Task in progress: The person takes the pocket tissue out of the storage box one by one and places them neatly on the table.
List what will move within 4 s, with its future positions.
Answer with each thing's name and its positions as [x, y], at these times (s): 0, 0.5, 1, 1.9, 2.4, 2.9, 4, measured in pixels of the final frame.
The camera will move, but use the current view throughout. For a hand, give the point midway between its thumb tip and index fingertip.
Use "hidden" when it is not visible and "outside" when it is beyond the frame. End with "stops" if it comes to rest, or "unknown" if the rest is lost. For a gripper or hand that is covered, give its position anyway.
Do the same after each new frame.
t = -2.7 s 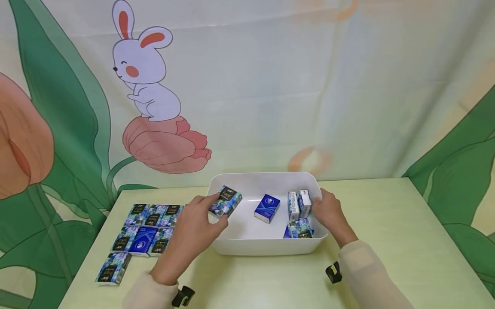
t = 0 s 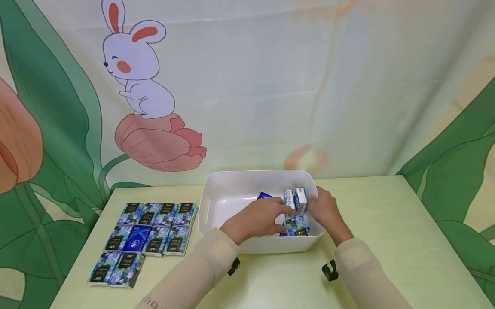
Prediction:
floral tissue pack with black label: [296, 226] [298, 228] [263, 204] [153, 251] [150, 263] [145, 267] [145, 267]
left hand: [280, 216] [284, 218] [256, 199] [155, 248] [157, 251] [234, 209] [278, 219]

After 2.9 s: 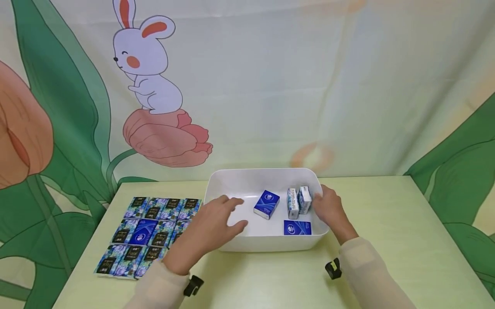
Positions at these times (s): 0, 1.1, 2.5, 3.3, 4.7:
dark blue tissue pack: [297, 227] [296, 224] [173, 256] hidden [171, 265]
left hand: [239, 206] [282, 218] [174, 251] [208, 209] [264, 201]

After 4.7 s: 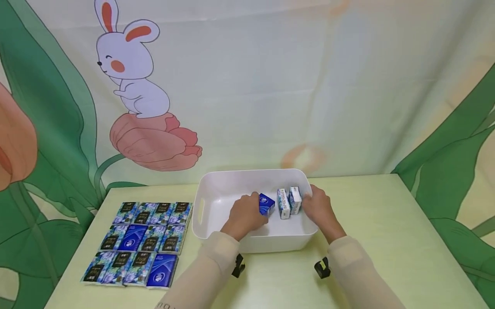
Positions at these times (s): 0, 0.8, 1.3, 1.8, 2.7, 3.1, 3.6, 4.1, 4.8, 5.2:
dark blue tissue pack: [265, 204] [128, 244] [106, 268] [82, 293] [79, 301] stops
floral tissue pack with black label: [283, 203] [283, 203] [283, 203] [283, 203] [283, 203] [284, 203] [290, 203] [293, 201] [293, 227] [276, 220]
left hand: [255, 202] [135, 238] unknown

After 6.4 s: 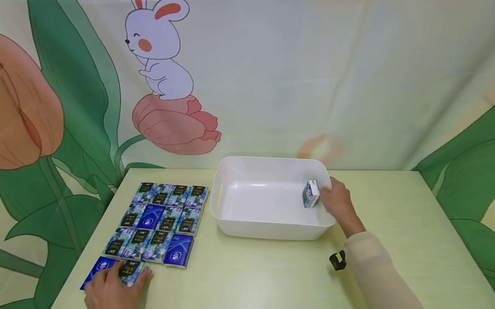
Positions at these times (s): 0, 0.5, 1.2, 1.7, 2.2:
floral tissue pack with black label: [311, 193] [311, 193] [311, 193] [313, 194] [300, 208]
left hand: [141, 258] [171, 227] [283, 183] [303, 189] [283, 195]

